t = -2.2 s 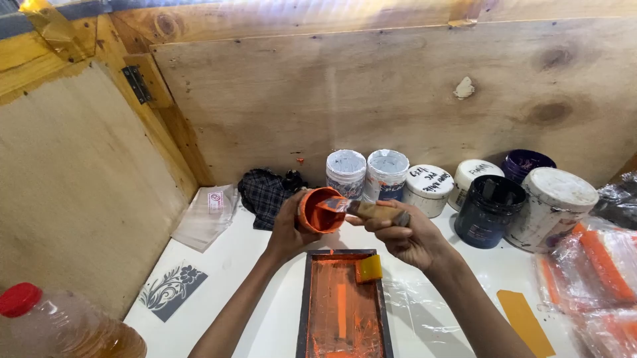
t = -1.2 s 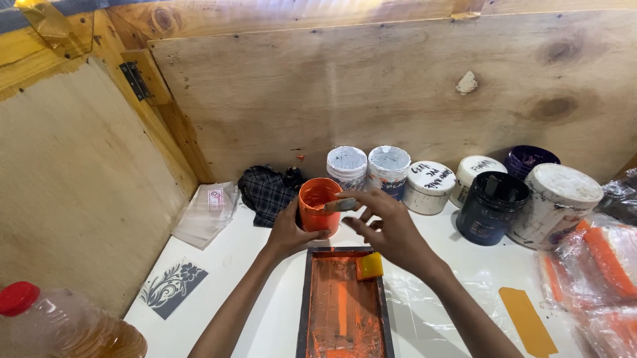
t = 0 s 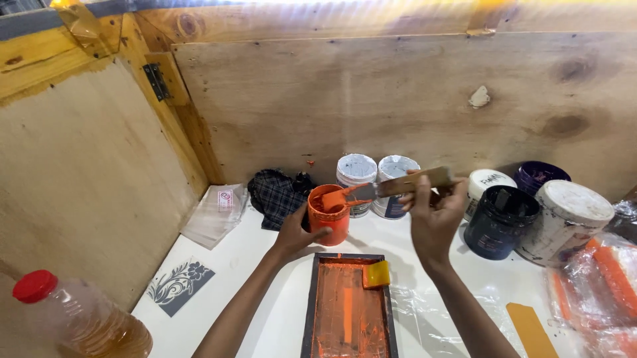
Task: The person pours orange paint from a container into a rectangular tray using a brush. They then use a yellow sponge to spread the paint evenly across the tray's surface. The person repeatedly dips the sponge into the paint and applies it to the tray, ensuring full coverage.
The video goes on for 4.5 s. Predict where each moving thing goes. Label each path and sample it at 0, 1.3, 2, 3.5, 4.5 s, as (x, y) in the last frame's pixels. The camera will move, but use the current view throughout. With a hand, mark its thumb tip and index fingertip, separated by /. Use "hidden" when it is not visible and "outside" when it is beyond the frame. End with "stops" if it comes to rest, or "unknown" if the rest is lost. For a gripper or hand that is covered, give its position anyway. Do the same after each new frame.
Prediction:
wooden-handled spatula: (380, 189) (425, 173) (439, 168) (374, 233) (365, 243)
left hand: (339, 230)/(324, 205) (291, 199)/(318, 210) stops
right hand: (425, 177)/(434, 177) (499, 162)/(503, 177) (525, 161)/(524, 179) (395, 199)/(398, 179) (377, 217)/(383, 192)

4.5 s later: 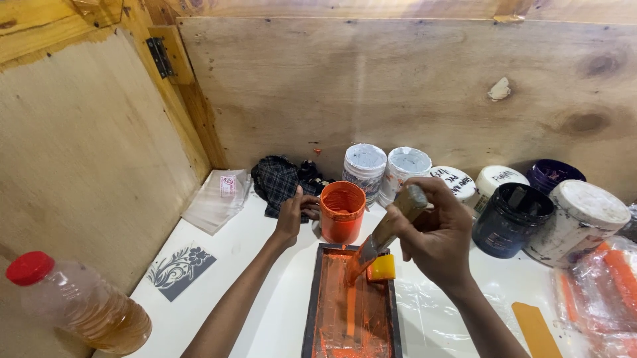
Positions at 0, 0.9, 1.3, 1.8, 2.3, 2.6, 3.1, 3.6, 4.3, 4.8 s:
wooden-handled spatula: (379, 239) (370, 238) (372, 234) (368, 231) (373, 236) (395, 216) (465, 188) (456, 180) (373, 204) (370, 204)
left hand: (298, 187)/(323, 203) (300, 187)/(325, 203) (300, 187)/(326, 203) (299, 187)/(325, 203) (301, 187)/(325, 203) (299, 187)/(324, 203) (288, 200)/(299, 190) (297, 271)/(302, 253) (319, 322)/(323, 257) (320, 319)/(320, 254)
right hand: (393, 212)/(400, 186) (390, 209)/(389, 180) (400, 200)/(394, 175) (402, 198)/(392, 174) (401, 197)/(392, 176) (448, 170)/(444, 156) (545, 156)/(545, 163) (541, 160)/(539, 172) (412, 178)/(433, 181) (380, 257)/(400, 247)

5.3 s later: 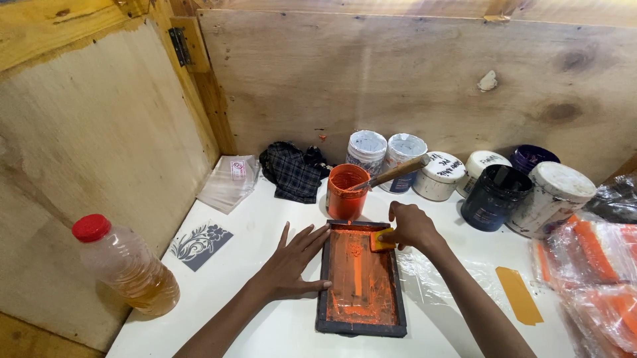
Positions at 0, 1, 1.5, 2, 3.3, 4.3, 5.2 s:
yellow sponge squeegee: (382, 240) (352, 229) (351, 229) (352, 232) (352, 266) (361, 293) (380, 239)
right hand: (381, 239)/(389, 223) (353, 233)/(352, 226) (356, 236)/(355, 232) (353, 237)/(353, 231) (363, 271)/(358, 267) (360, 307)/(368, 299) (383, 234)/(387, 225)

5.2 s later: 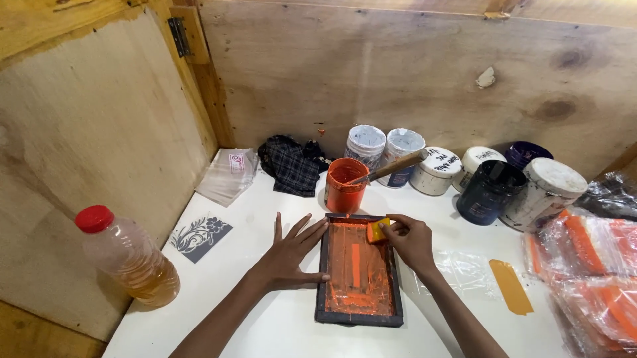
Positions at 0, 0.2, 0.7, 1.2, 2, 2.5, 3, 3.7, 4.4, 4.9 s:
orange paint container: (346, 186) (346, 186) (346, 186) (346, 186) (332, 160) (338, 159) stops
wooden-handled spatula: (370, 177) (370, 177) (370, 177) (370, 177) (320, 151) stops
left hand: (334, 279)/(331, 226) (334, 278)/(331, 225) (334, 265)/(332, 225) (359, 214)/(361, 212) (350, 177)/(326, 177) (334, 232)/(319, 222) (328, 251)/(331, 235) (330, 249)/(326, 244) stops
right hand: (382, 226)/(386, 217) (384, 227)/(386, 219) (407, 237)/(407, 229) (406, 243)/(403, 230) (406, 240)/(402, 232) (407, 243)/(401, 232) (397, 258)/(393, 232) stops

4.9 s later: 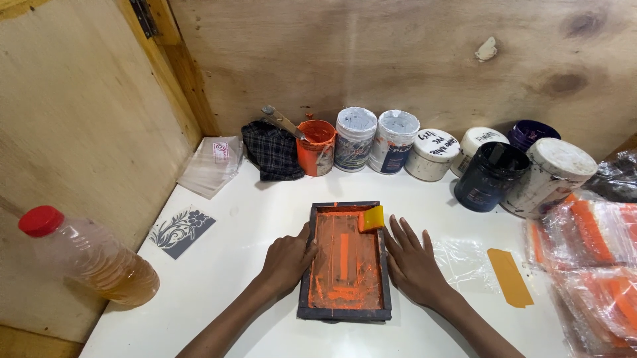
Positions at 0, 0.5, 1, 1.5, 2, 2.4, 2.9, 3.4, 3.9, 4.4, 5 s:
yellow sponge squeegee: (371, 219) (371, 219) (354, 197) (317, 167) (318, 170) (374, 210) (396, 218) (401, 222) (401, 228) stops
black-framed rectangular screen tray: (345, 260) (345, 259) (326, 240) (291, 216) (292, 218) (344, 256) (370, 260) (380, 265) stops
left hand: (314, 242)/(311, 239) (314, 241)/(314, 235) (295, 222)/(296, 210) (253, 204)/(251, 214) (256, 203)/(259, 206) (309, 236)/(305, 212) (335, 247)/(332, 218) (341, 261)/(339, 235) stops
right hand: (386, 254)/(381, 226) (385, 254)/(382, 225) (385, 253)/(380, 224) (382, 253)/(381, 220) (373, 262)/(360, 240) (393, 251)/(389, 225) (406, 258)/(406, 237) (412, 259)/(412, 242) stops

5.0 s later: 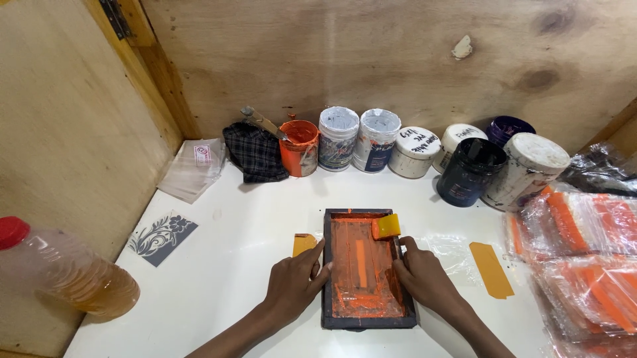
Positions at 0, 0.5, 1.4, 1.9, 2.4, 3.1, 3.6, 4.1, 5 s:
yellow sponge squeegee: (385, 227) (385, 227) (378, 225) (369, 217) (363, 219) (362, 224) (362, 242) (359, 253) (361, 286)
left hand: (329, 264)/(326, 239) (330, 264)/(324, 234) (334, 271)/(331, 234) (334, 274)/(331, 236) stops
right hand: (396, 257)/(397, 244) (399, 238)/(405, 227) (387, 225)/(389, 221) (375, 219)/(373, 207) (370, 223)/(370, 217) (379, 232)/(376, 229) (378, 247)/(375, 245) (382, 260)/(372, 254) (380, 298)/(370, 282)

